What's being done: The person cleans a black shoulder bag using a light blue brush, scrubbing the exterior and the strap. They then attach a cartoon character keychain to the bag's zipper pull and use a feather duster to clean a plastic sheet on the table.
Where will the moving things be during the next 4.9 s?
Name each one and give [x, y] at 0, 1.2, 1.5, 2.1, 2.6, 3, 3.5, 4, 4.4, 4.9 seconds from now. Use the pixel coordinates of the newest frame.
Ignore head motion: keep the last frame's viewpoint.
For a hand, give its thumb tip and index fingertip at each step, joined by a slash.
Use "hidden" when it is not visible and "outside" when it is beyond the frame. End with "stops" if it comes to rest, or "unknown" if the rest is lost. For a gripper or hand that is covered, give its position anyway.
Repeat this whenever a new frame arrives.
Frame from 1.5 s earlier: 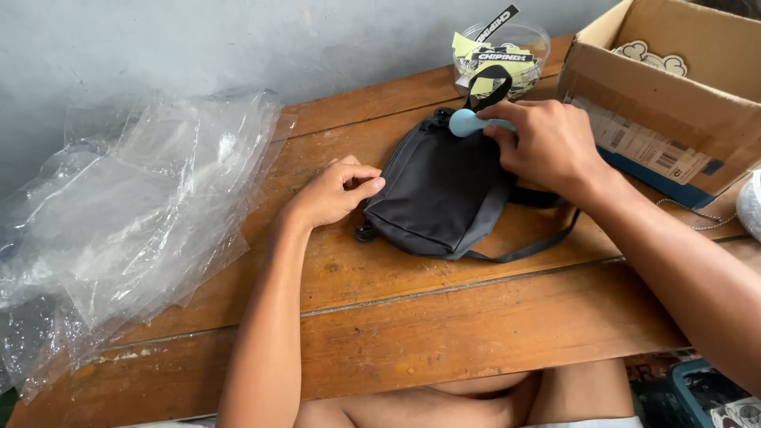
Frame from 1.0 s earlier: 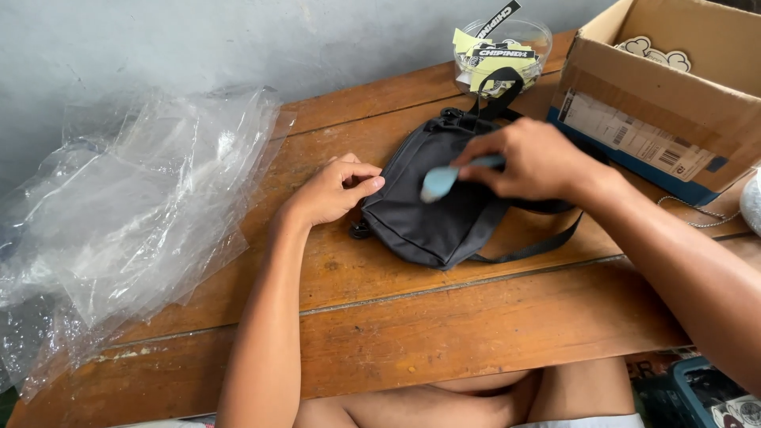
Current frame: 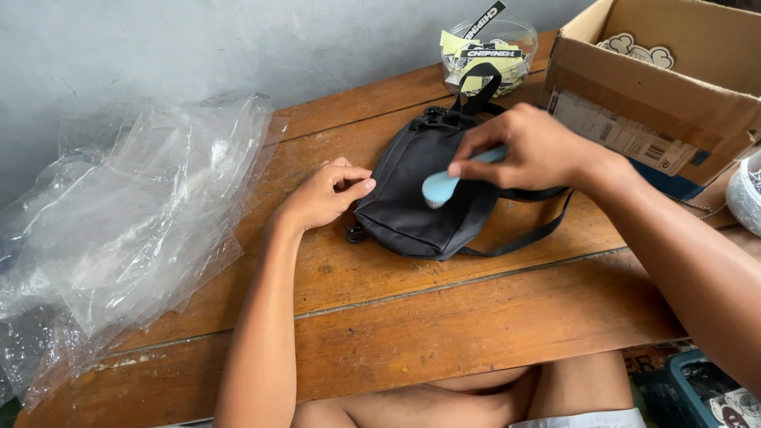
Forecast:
black shoulder bag: [428, 188] [426, 184] [428, 190] [411, 164] [413, 155] [413, 147] [412, 148] [412, 147] [413, 146] [412, 153]
light blue brush: [457, 177] [438, 200] [467, 145] [392, 215] [412, 189] [411, 192] [411, 191] [412, 198] [416, 189] [455, 198]
left hand: [370, 189]/[377, 183] [370, 187]/[377, 180] [370, 187]/[376, 183] [355, 165]/[367, 145] [363, 169]/[383, 166] [380, 213]/[393, 182] [380, 218]/[396, 187] [384, 219]/[400, 196] stops
right hand: [443, 172]/[449, 167] [429, 203]/[432, 201] [470, 144]/[479, 137] [405, 274]/[392, 201] [416, 206]/[425, 183] [426, 206]/[430, 193] [433, 196]/[441, 194] [425, 214]/[434, 206] [411, 206]/[435, 194] [464, 209]/[460, 192]

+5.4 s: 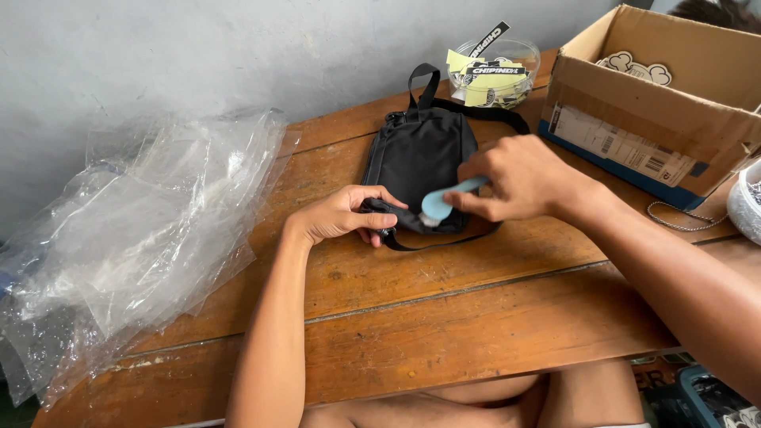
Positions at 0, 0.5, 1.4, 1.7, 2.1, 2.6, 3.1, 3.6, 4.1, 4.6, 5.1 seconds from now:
black shoulder bag: [422, 164] [428, 203] [405, 256] [405, 268] [398, 275] [393, 277] [388, 272] [407, 189] [413, 130] [410, 131] [414, 138]
light blue brush: [451, 197] [471, 128] [457, 134] [444, 141] [431, 160] [429, 181] [447, 187] [492, 77] [474, 153] [489, 92] [459, 135]
left hand: [395, 224]/[405, 212] [390, 238]/[396, 231] [397, 166]/[392, 147] [402, 165]/[392, 183] [397, 158]/[391, 184] [394, 160]/[391, 178] [386, 161]/[386, 177] [351, 114]/[322, 127] [373, 188]/[411, 188] [391, 205]/[411, 231] [391, 194]/[388, 217]
right hand: [452, 202]/[477, 201] [470, 160]/[496, 150] [448, 160]/[478, 158] [463, 130]/[482, 179] [449, 143]/[474, 195] [444, 167]/[471, 196] [448, 166]/[505, 195] [528, 90]/[508, 99] [507, 180]/[493, 153] [499, 109]/[504, 110] [478, 150]/[475, 160]

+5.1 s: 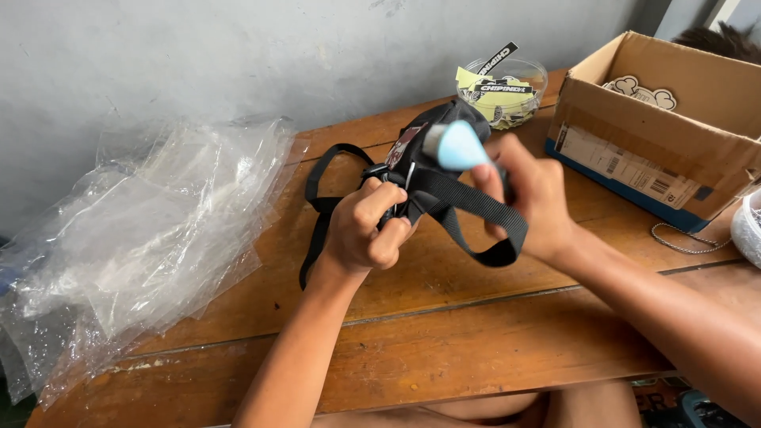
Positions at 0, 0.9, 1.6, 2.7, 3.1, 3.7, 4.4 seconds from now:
black shoulder bag: [422, 152] [402, 150] [355, 125] [440, 165] [433, 164] stops
light blue brush: [466, 151] [476, 141] [441, 193] hidden hidden hidden hidden
left hand: [397, 206]/[393, 229] [377, 174]/[377, 188] [335, 166]/[328, 170] [460, 237]/[471, 212] [458, 233]/[472, 211] [470, 238]/[481, 210] [477, 239]/[480, 214]
right hand: [485, 166]/[481, 176] [478, 159]/[492, 153] [465, 201]/[464, 197] [487, 205]/[483, 196] [489, 208]/[480, 194] [480, 187]/[482, 188] [485, 193]/[485, 198]

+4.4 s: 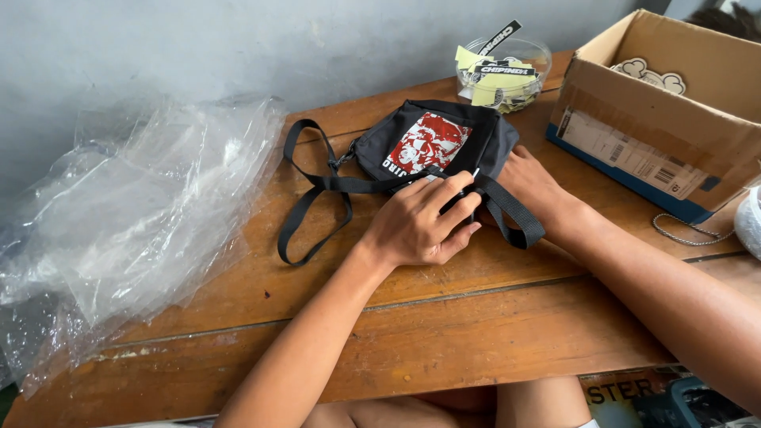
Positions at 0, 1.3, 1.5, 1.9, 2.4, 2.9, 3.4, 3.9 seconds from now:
black shoulder bag: [434, 144] [437, 155] [431, 158] [429, 153] [427, 155] [424, 155] [415, 107] [422, 107]
left hand: [478, 225]/[481, 199] [411, 226]/[390, 145] [390, 177]/[388, 161] [384, 199]/[393, 171] [391, 194]/[397, 174] [396, 187]/[389, 181] [346, 142]/[346, 148] [334, 130]/[345, 124]
right hand: [486, 177]/[486, 182] [488, 187]/[493, 190] [490, 187]/[495, 191] [489, 185]/[497, 171] [474, 167]/[495, 161] [467, 172]/[471, 110] [489, 141]/[528, 60] [427, 208]/[508, 103]

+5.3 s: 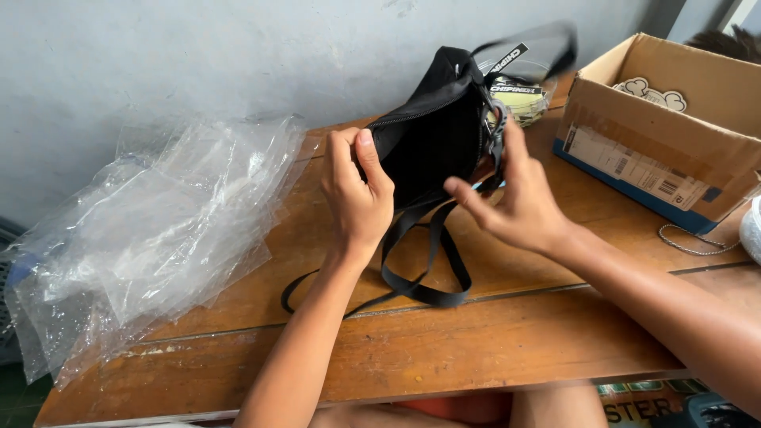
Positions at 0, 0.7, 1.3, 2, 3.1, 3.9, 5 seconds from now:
black shoulder bag: [434, 133] [364, 120] [308, 114] [347, 107] [375, 122] [485, 183] [483, 179]
left hand: [361, 138]/[367, 148] [337, 138]/[346, 145] [294, 142]/[301, 146] [326, 139]/[325, 153] [370, 139]/[362, 152] [549, 261]/[517, 243] [460, 194]/[456, 184]
right hand: [449, 184]/[489, 107] [416, 299]/[435, 277] [428, 253]/[411, 252] [412, 263]/[418, 229] [465, 190]/[450, 152] [475, 210]/[471, 210] [471, 226]/[467, 234]

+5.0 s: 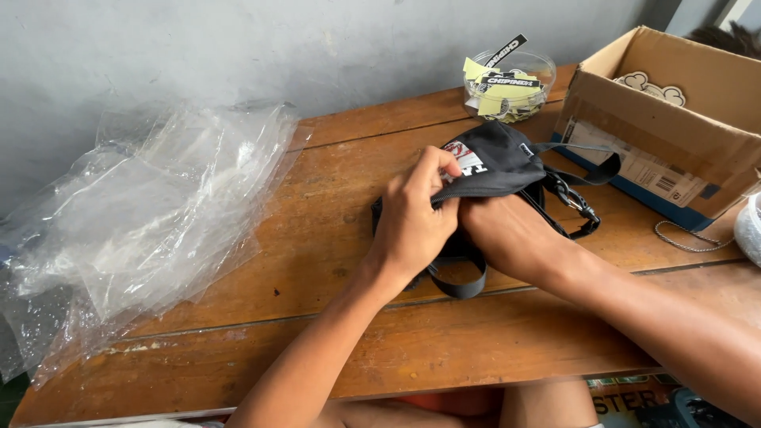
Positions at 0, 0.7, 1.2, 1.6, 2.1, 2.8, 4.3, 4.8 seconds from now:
black shoulder bag: [482, 172] [397, 147] [407, 156] [461, 175] [442, 192] [420, 179] [409, 173] [407, 175]
left hand: [458, 187]/[455, 177] [343, 140]/[337, 131] [379, 137]/[369, 136] [496, 240]/[467, 164] [428, 183]/[431, 139] [444, 221]/[439, 179] [405, 177]/[427, 165] [402, 181]/[426, 164]
right hand: [467, 220]/[463, 228] [469, 156]/[496, 108] [424, 224]/[444, 139] [487, 173]/[503, 182] [463, 172]/[458, 105] [483, 197]/[473, 185] unknown

